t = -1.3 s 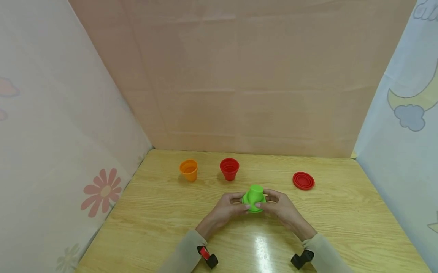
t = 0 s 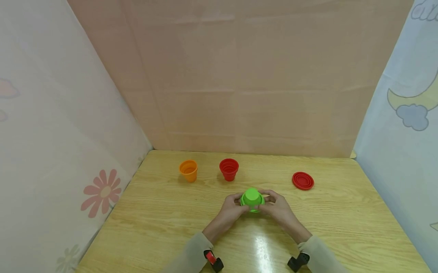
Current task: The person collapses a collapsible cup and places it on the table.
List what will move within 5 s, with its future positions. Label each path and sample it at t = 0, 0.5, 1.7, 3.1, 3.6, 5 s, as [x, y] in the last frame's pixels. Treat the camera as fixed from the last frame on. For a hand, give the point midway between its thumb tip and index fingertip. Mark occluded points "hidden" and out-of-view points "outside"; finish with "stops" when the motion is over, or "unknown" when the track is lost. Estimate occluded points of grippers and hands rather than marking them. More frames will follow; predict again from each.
green collapsible cup: [253, 199] [251, 200] [253, 200] [251, 209] [251, 208] [252, 205]

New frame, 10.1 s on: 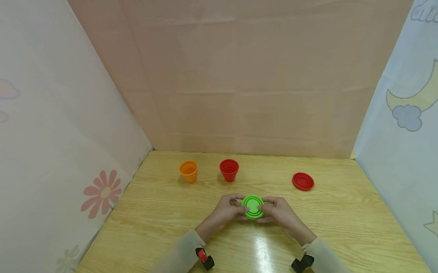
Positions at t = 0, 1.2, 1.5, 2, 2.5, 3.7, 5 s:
green collapsible cup: [253, 207] [253, 203] [253, 204] [254, 203] [254, 202] [253, 203] [264, 187]
left hand: [253, 207] [249, 206] [250, 207] [250, 205] [250, 203] [247, 202] [261, 185]
right hand: [261, 206] [261, 204] [263, 204] [263, 205] [265, 203] [266, 205] [278, 189]

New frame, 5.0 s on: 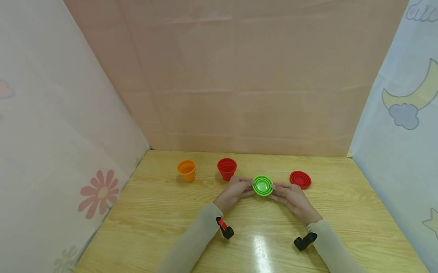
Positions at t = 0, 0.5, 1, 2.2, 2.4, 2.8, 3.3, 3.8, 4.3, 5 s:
left hand: [259, 184] [259, 178] [258, 177] [256, 182] [252, 184] [251, 190] [227, 183] [222, 174] [224, 170] [227, 170]
right hand: [276, 188] [276, 180] [276, 179] [276, 180] [278, 178] [268, 170] [251, 172] [241, 171] [234, 169] [233, 170]

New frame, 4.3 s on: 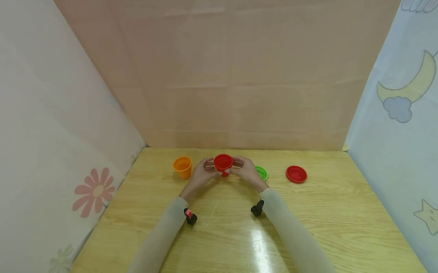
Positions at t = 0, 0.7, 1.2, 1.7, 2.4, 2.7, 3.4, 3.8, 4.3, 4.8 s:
red collapsible cup: [223, 165] [223, 165] [224, 167] [231, 179] [239, 193] [238, 193] [241, 196] [242, 198] [241, 194] [242, 191]
left hand: [221, 166] [224, 166] [224, 169] [231, 180] [239, 194] [238, 194] [240, 194] [237, 191] [237, 197] [240, 192]
right hand: [231, 165] [230, 166] [231, 169] [239, 182] [249, 196] [248, 197] [249, 196] [250, 196] [252, 195] [251, 189]

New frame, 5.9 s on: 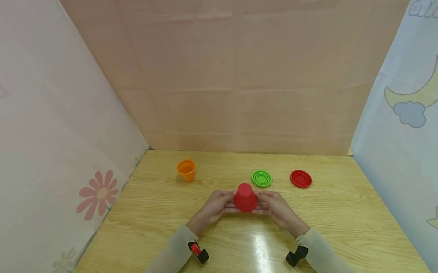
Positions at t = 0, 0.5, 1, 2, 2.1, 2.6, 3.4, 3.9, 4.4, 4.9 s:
right hand: [256, 197] [256, 198] [257, 204] [259, 204] [259, 203] [258, 204] stops

